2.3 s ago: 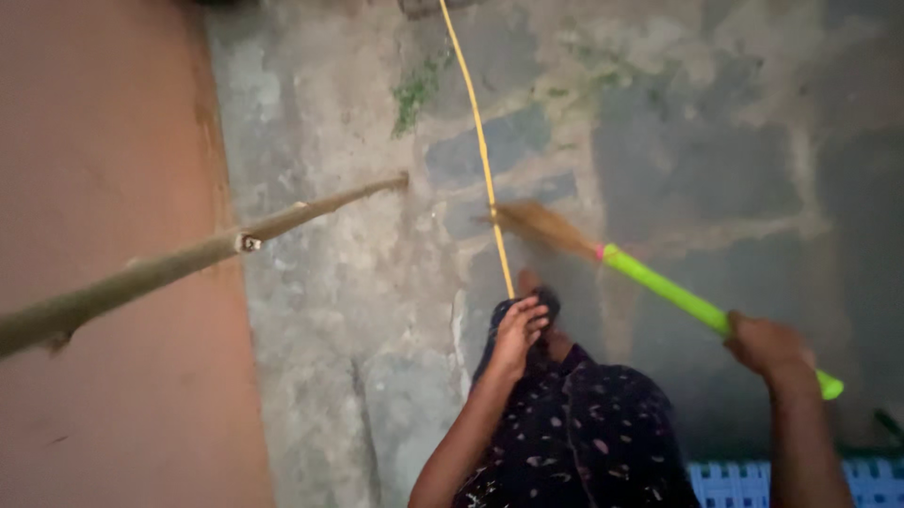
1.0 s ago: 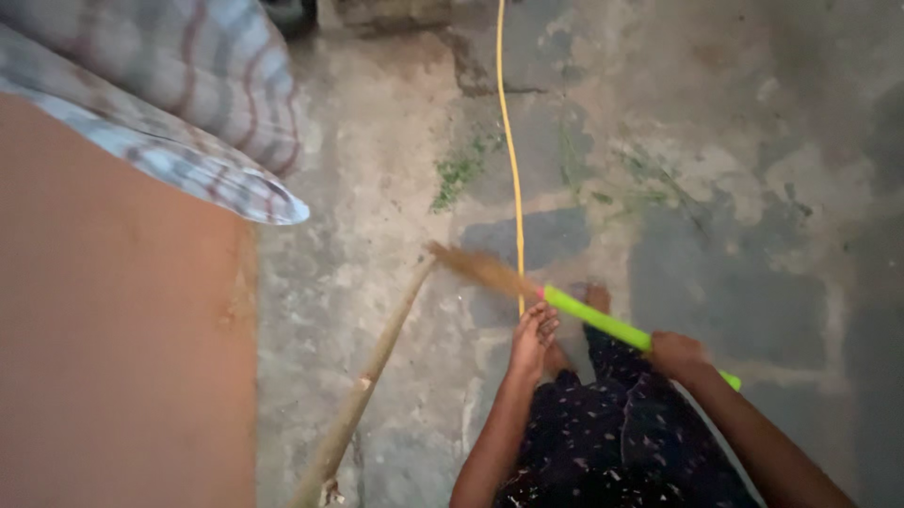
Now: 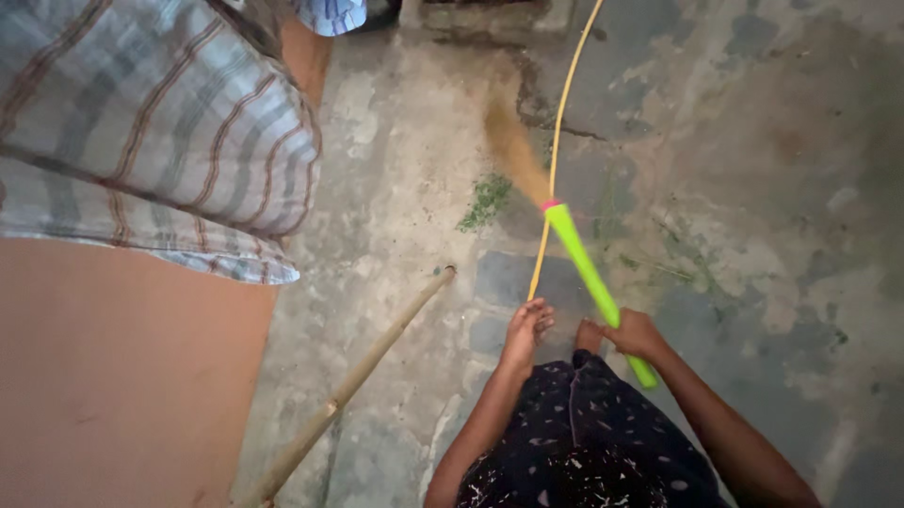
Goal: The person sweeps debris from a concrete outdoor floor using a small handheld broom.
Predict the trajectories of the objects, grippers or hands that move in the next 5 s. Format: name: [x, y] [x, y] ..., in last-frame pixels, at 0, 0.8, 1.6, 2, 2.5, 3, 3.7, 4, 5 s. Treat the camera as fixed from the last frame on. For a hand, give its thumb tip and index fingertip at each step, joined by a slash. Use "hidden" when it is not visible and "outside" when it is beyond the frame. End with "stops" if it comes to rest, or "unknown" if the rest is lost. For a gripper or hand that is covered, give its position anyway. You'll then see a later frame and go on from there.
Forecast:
grass broom with green handle: [564, 226] [548, 247] [502, 239] [425, 234] [422, 264] [452, 192] [371, 250] [424, 216] [389, 229]
left hand: [536, 309]/[541, 302] [556, 282]/[552, 279] [536, 280]/[530, 273] [490, 284]/[491, 287] [485, 308]/[471, 305] [466, 309]/[439, 292] [417, 273]/[404, 278] [454, 286]/[439, 278] [416, 253]/[410, 257]
right hand: [597, 326]/[612, 331] [579, 316]/[593, 328] [503, 308]/[507, 305] [473, 316]/[481, 308] [499, 303]/[510, 302] [482, 292]/[489, 291] [540, 309]/[545, 308] [532, 300]/[539, 296] [531, 324]/[547, 320]

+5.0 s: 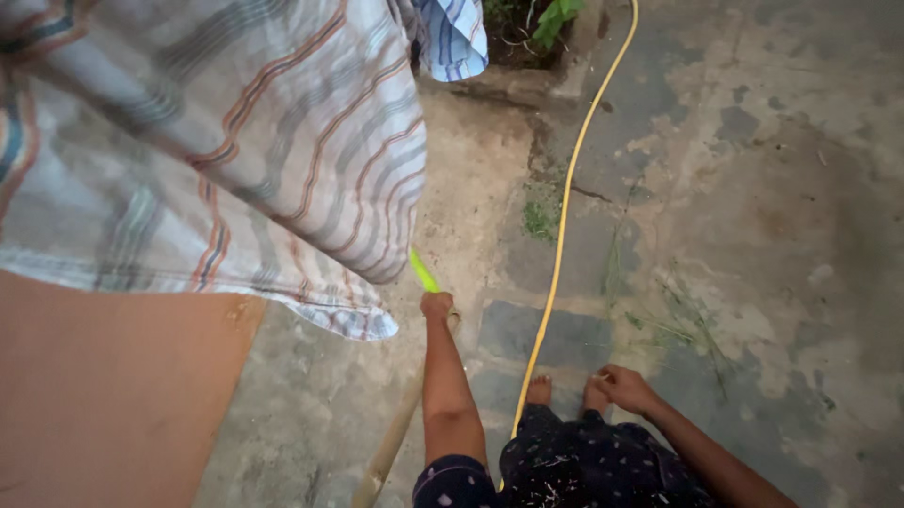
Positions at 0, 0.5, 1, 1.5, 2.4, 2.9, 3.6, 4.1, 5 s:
grass broom with green handle: [420, 265] [508, 230] [461, 307] [536, 250] [521, 264] [640, 232] [623, 317] [623, 298] [647, 314]
left hand: [448, 293]/[440, 296] [515, 320]/[503, 312] [533, 345]/[520, 342] [555, 360]/[541, 341] [549, 344]/[544, 341] [625, 365]/[609, 331] [582, 336]/[581, 327] [624, 327]/[619, 322] [618, 322]/[608, 316]
right hand: [589, 379]/[599, 374] [573, 367]/[581, 355] [567, 371]/[576, 360] [561, 367]/[569, 356] [584, 362]/[588, 349] [592, 312]/[593, 319] [668, 368]/[684, 372] [691, 372]/[706, 366] [711, 373]/[724, 362]

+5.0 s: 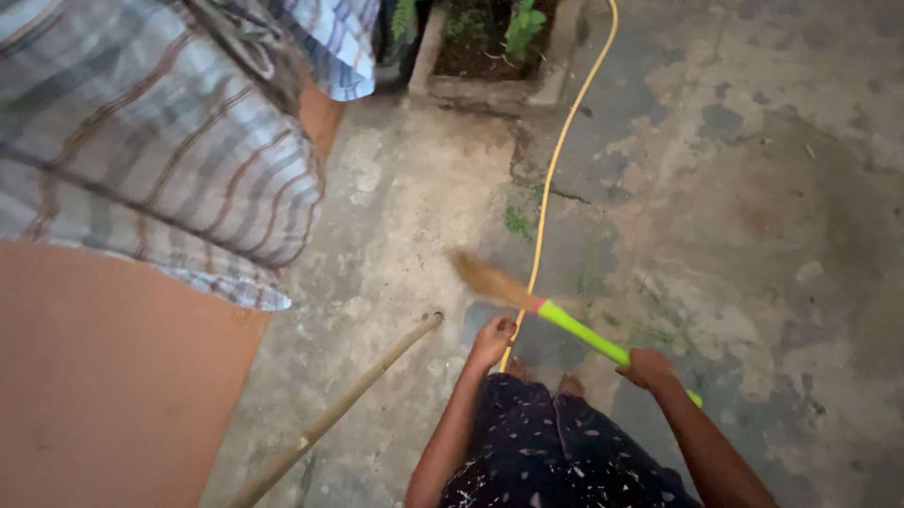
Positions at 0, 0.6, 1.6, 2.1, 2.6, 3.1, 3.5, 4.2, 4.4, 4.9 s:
grass broom with green handle: [555, 315] [530, 265] [482, 234] [399, 282] [458, 195] [395, 229] [432, 174] [438, 166] [483, 147] [503, 155]
left hand: [515, 322]/[512, 317] [467, 327]/[470, 322] [415, 306]/[422, 299] [421, 265]/[427, 261] [402, 252]/[408, 250] [408, 232]/[413, 229] [397, 233]/[402, 233] [451, 214]/[456, 213] [443, 225]/[449, 225] [460, 226]/[466, 225]
right hand: [611, 371]/[629, 360] [555, 351]/[574, 340] [483, 316]/[497, 318] [465, 304]/[467, 294] [475, 247]/[488, 250] [453, 256]/[458, 248] [457, 217]/[472, 218] [458, 209]/[465, 214] [482, 190]/[482, 199] [490, 225]/[489, 228]

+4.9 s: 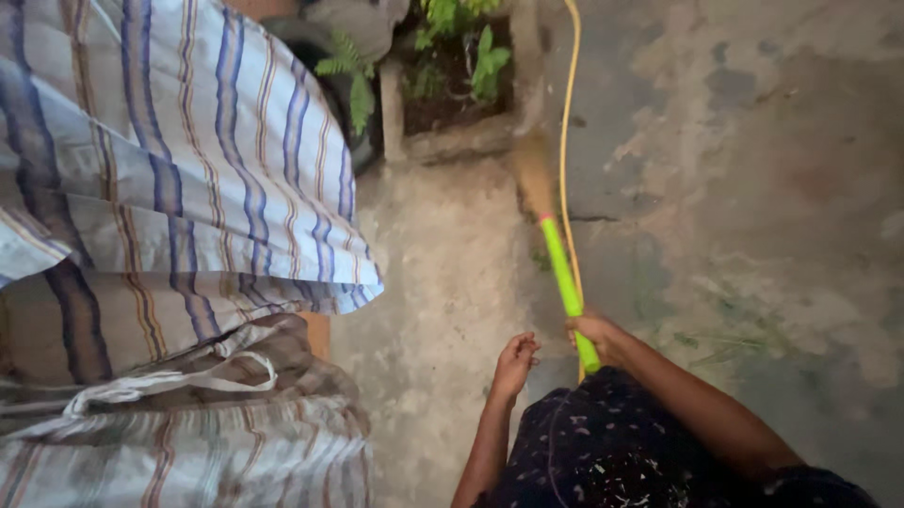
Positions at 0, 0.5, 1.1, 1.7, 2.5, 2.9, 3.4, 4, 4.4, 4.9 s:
grass broom with green handle: [551, 236] [594, 295] [591, 437] [669, 432] [773, 476] [846, 499] [828, 469] outside outside outside
loose green grass stems: [742, 332] [742, 332] [742, 332] [742, 332] [742, 332] [742, 332] [742, 332] [885, 445] [873, 437] [840, 387]
left hand: [532, 342]/[535, 333] [540, 395]/[544, 382] [588, 474]/[596, 463] [627, 489]/[632, 477] outside outside outside outside outside outside
right hand: [560, 322]/[561, 327] [591, 357]/[594, 363] outside/[693, 507] outside outside outside outside outside outside outside

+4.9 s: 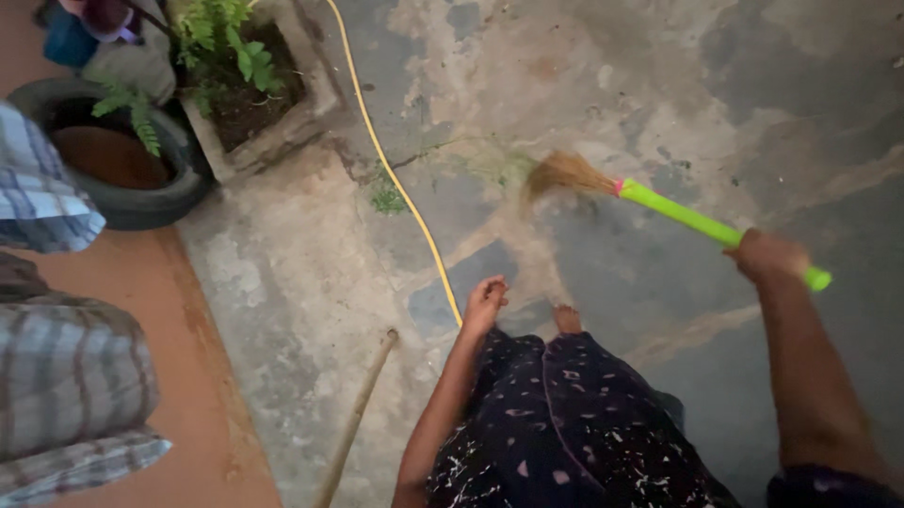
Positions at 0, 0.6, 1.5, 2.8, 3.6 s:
grass broom with green handle: [643, 196] [620, 216] [474, 200] [504, 193] [610, 284]
loose green grass stems: [501, 167] [459, 123] [442, 128] [398, 80] [412, 82]
left hand: [500, 286]/[502, 283] [467, 269]/[475, 268] [456, 258]/[463, 257] [445, 242]/[452, 242] [461, 248]/[469, 249]
right hand: [726, 254]/[754, 250] [590, 297]/[588, 319] [501, 296]/[509, 289] [518, 292]/[537, 279] [566, 300]/[561, 300]

